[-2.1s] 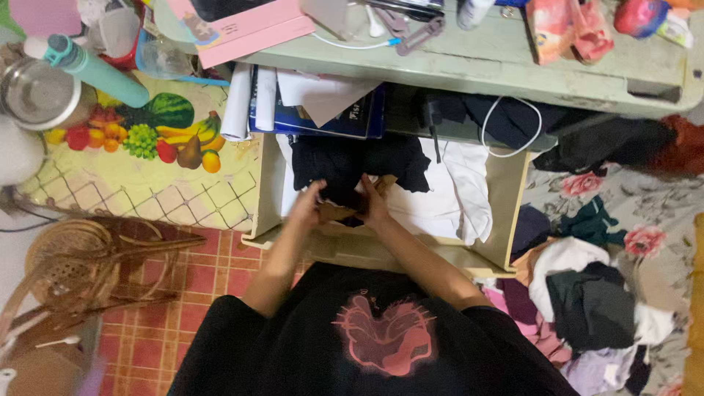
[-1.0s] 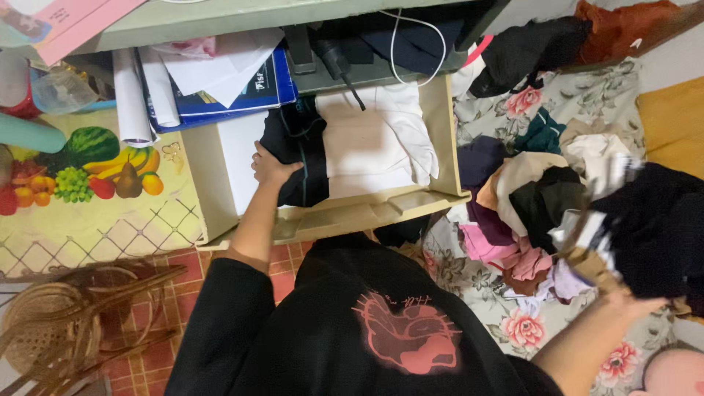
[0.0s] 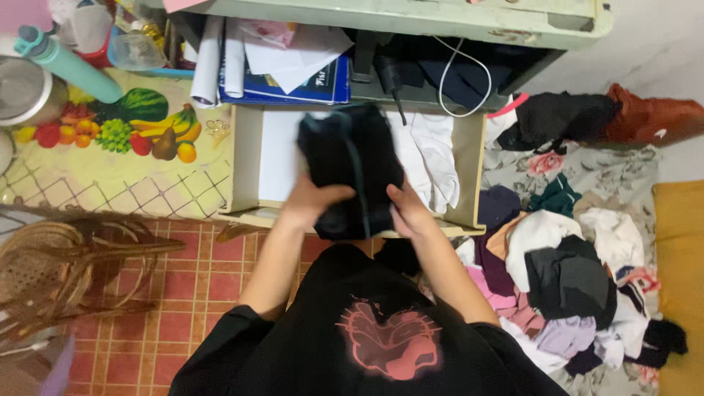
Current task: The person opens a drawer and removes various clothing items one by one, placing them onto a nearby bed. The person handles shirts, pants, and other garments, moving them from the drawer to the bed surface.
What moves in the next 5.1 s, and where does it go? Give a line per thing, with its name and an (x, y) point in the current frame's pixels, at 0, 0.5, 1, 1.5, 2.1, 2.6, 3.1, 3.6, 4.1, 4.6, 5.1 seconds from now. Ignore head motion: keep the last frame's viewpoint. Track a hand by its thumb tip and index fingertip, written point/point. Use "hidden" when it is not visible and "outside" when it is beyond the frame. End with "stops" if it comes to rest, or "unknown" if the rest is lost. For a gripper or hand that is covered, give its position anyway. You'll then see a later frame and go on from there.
black pants with teal stripes: (352, 171) (362, 192) (356, 192) (355, 196) (417, 179) (608, 233) (468, 235) (455, 309) (439, 263) (345, 289) (359, 385)
left hand: (347, 191)/(344, 169) (357, 207)/(351, 184) (349, 208)/(349, 193) (349, 210)/(350, 196) (351, 242)/(358, 236) (349, 232)/(360, 238) (407, 226)/(421, 244) (441, 252)/(450, 276) (425, 265)/(434, 252) (342, 302)/(330, 280) (359, 393)/(328, 386)
right hand: (389, 189)/(384, 163) (371, 203)/(369, 178) (365, 203)/(362, 179) (365, 204)/(362, 181) (435, 199)/(437, 176) (623, 257)/(638, 230) (491, 262)/(487, 255) (465, 325)/(482, 305) (451, 289)/(458, 266) (360, 274)/(349, 270) (348, 345)/(339, 354)

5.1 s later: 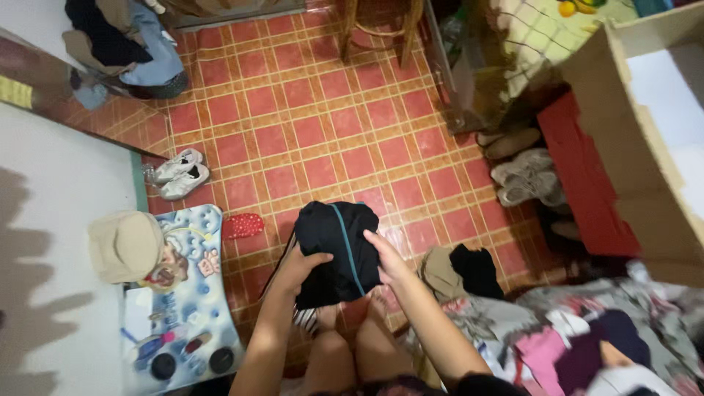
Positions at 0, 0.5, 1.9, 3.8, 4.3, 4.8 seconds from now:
black pants with teal stripes: (336, 253) (337, 352) (328, 377) (300, 315) (305, 345) (322, 305)
left hand: (331, 256)/(322, 223) (332, 360)/(321, 321) outside/(281, 362) (258, 315)/(252, 320) (289, 353)/(285, 315) (253, 353)/(273, 342)
right hand: (368, 232)/(353, 224) (356, 343)/(347, 323) (355, 337)/(348, 325) unknown

